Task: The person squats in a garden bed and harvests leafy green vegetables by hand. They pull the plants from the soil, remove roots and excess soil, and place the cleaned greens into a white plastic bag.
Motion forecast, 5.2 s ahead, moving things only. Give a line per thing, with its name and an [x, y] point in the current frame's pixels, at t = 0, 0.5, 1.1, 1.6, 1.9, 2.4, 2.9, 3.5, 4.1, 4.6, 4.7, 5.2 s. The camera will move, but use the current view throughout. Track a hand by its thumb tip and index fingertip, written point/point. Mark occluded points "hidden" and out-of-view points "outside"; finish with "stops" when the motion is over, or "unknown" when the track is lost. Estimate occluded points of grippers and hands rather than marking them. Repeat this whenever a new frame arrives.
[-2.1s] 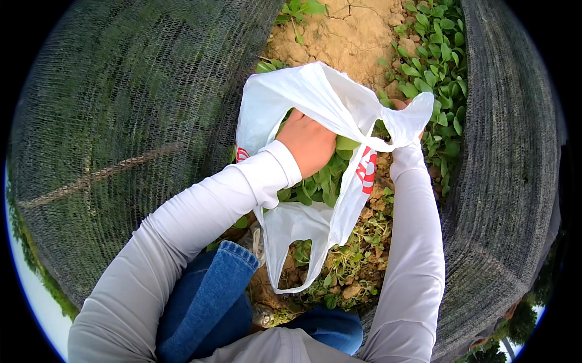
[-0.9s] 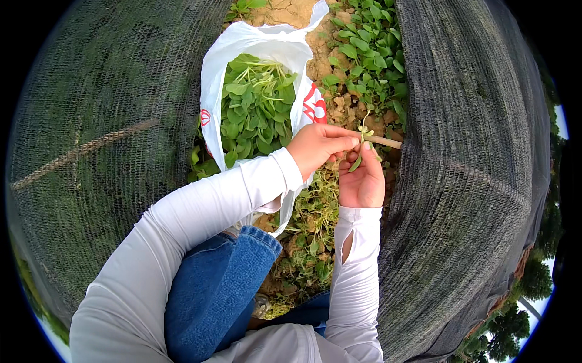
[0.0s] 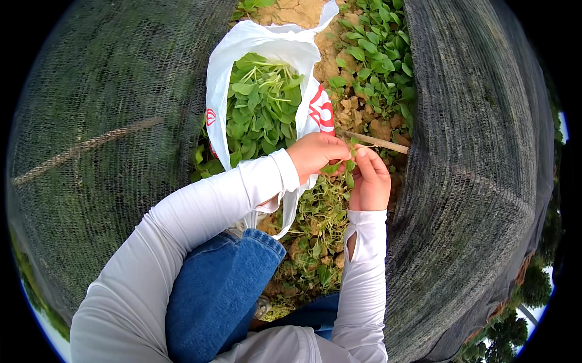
black mesh shade net: [468, 181] [468, 181] [468, 181] [468, 181] [468, 181] [468, 181] [468, 181] [468, 181] [468, 181] [468, 181] [468, 181] [499, 204]
leafy green seedling: [349, 162] [339, 154] [338, 146] [295, 110] [270, 109] [285, 114] hidden hidden hidden hidden hidden hidden
leafy green seedling: hidden hidden hidden hidden hidden hidden [391, 127] [365, 172] [345, 192] [339, 192] [345, 185] hidden
left hand: [351, 154]/[351, 159] [349, 142]/[345, 149] [344, 135]/[344, 141] [303, 93]/[307, 96] [279, 95]/[279, 95] [289, 101]/[290, 98] [287, 100]/[290, 97] [365, 163]/[366, 164] [349, 187]/[346, 188] [342, 187]/[342, 188] [349, 177]/[350, 178] [294, 98]/[295, 92]
right hand: [361, 152]/[358, 146] [355, 142]/[352, 138] [388, 143]/[382, 142] [369, 93]/[371, 89] [350, 78]/[360, 75] [363, 71]/[369, 73] [396, 129]/[393, 121] [365, 184]/[374, 170] [357, 186]/[353, 180] [343, 201]/[351, 191] [359, 202]/[375, 188] [507, 215]/[522, 214]

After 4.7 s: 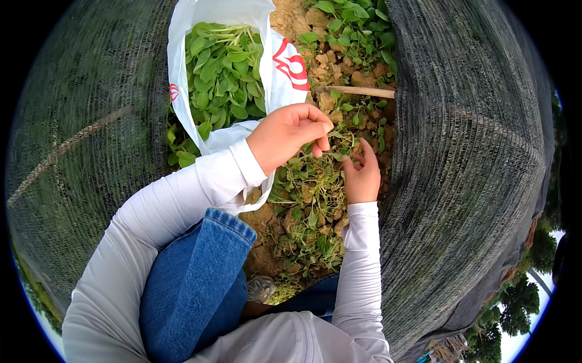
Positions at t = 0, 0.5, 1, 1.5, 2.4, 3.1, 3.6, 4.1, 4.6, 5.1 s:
black mesh shade net: [466, 145] [509, 144] [459, 140] stops
leafy green seedling: hidden hidden hidden hidden [337, 162] [327, 166] [315, 170] [320, 162] [331, 159] [308, 178]
left hand: [326, 127]/[328, 130] [250, 54]/[251, 49] [242, 56]/[244, 50] [256, 70]/[258, 63] [342, 141]/[342, 145] [337, 151]/[337, 156] [335, 151]/[336, 158] [328, 140]/[325, 146] [347, 168]/[342, 168] [342, 171]/[339, 171]
right hand: [348, 160]/[364, 143] [517, 160]/[533, 160] [399, 137]/[406, 133] [399, 124]/[407, 131] [344, 159]/[346, 147] [348, 152]/[342, 148] [345, 150]/[338, 149] [357, 156]/[350, 153] [360, 160]/[352, 151] [366, 163]/[354, 155]

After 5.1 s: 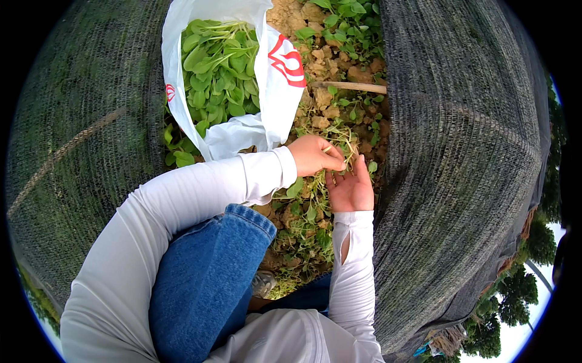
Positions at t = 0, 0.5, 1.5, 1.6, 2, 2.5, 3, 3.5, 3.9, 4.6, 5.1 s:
black mesh shade net: [459, 141] [459, 141] [479, 144] [497, 142] [486, 143] [481, 147] stops
leafy green seedling: [307, 174] [301, 173] [300, 180] [295, 179] [294, 180] [289, 180] [292, 181] [292, 178] [303, 170] [299, 174] hidden
leafy green seedling: hidden hidden hidden hidden hidden hidden hidden hidden [336, 163] [326, 171] [306, 170]
left hand: [342, 167]/[339, 167] [340, 168]/[334, 169] [332, 151]/[330, 155] [328, 151]/[324, 155] [326, 149]/[323, 153] [327, 152]/[322, 156] [324, 150]/[319, 155] [324, 150]/[322, 156] [339, 139]/[341, 141] [335, 142]/[338, 152] [333, 149]/[330, 160]
right hand: [365, 159]/[353, 150] [353, 161]/[348, 158] [409, 155]/[420, 154] [451, 162]/[458, 160] [418, 146]/[416, 138] [400, 124]/[402, 120] [394, 130]/[398, 129] [397, 138]/[402, 140] [350, 143]/[347, 145] [354, 151]/[343, 149] [339, 149]/[336, 148]

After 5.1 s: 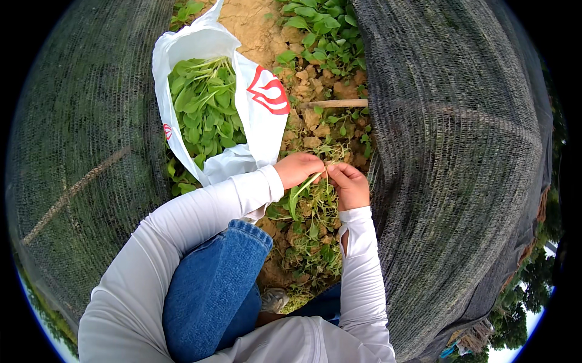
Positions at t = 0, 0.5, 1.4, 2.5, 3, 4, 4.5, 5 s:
black mesh shade net: [455, 145] [455, 145] [500, 145] [457, 151] stops
leafy green seedling: [302, 190] [307, 190] [245, 125] [183, 107] [183, 107] [183, 107] [183, 107] hidden
leafy green seedling: hidden hidden hidden [373, 157] [325, 190] [307, 200] [289, 201] hidden
left hand: [324, 168]/[323, 178] [327, 163]/[325, 174] [273, 114]/[278, 103] [318, 154]/[323, 148] [319, 170]/[322, 171] [308, 189]/[309, 189] [304, 187]/[302, 193] [209, 75]/[205, 73]
right hand: [331, 167]/[328, 166] [333, 165]/[333, 163] [456, 152]/[459, 143] [378, 157]/[377, 158] [333, 175]/[323, 173] [318, 178]/[315, 173] [312, 181]/[313, 174] [291, 184]/[290, 182]

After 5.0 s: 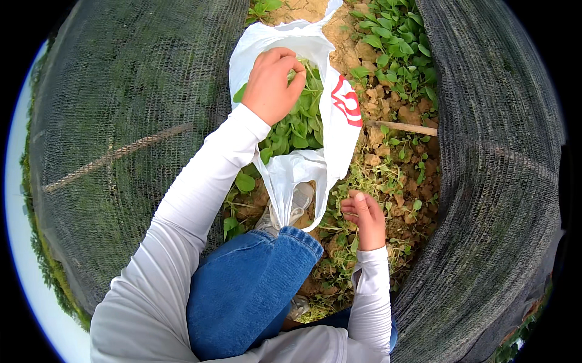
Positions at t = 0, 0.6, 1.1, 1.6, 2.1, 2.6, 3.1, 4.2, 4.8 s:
white plastic bag with red logo: [296, 113] [301, 98] [302, 120] stops
leafy green seedling: hidden hidden hidden hidden hidden hidden hidden [367, 227] [386, 242]
left hand: [300, 73]/[296, 70] [325, 113]/[327, 84] outside/[395, 327] outside/[443, 345] [120, 309]/[225, 219] [121, 313]/[268, 8] [126, 204]/[316, 38] [376, 206]/[372, 211] [375, 213]/[373, 220]
right hand: [354, 196]/[350, 194] [311, 197]/[311, 173] [388, 246]/[399, 229] [372, 253]/[384, 237] [381, 257]/[392, 242] [395, 269]/[401, 255] [413, 268]/[412, 263] [362, 235]/[367, 232] [375, 231]/[386, 222]

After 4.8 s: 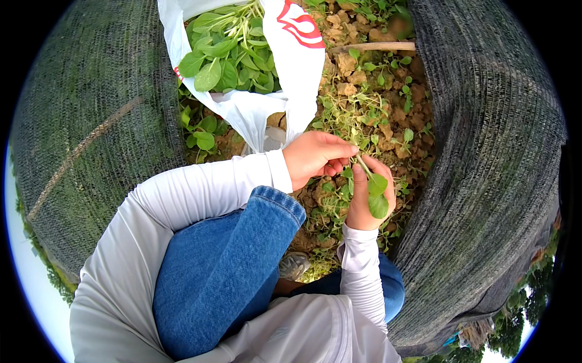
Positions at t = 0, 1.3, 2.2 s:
leafy green seedling: [372, 181] [325, 181] hidden
left hand: [353, 148]/[353, 157] [347, 161]/[351, 165] [341, 236]/[341, 231]
right hand: [356, 169]/[367, 158] [361, 165]/[359, 163] [409, 177]/[400, 178]

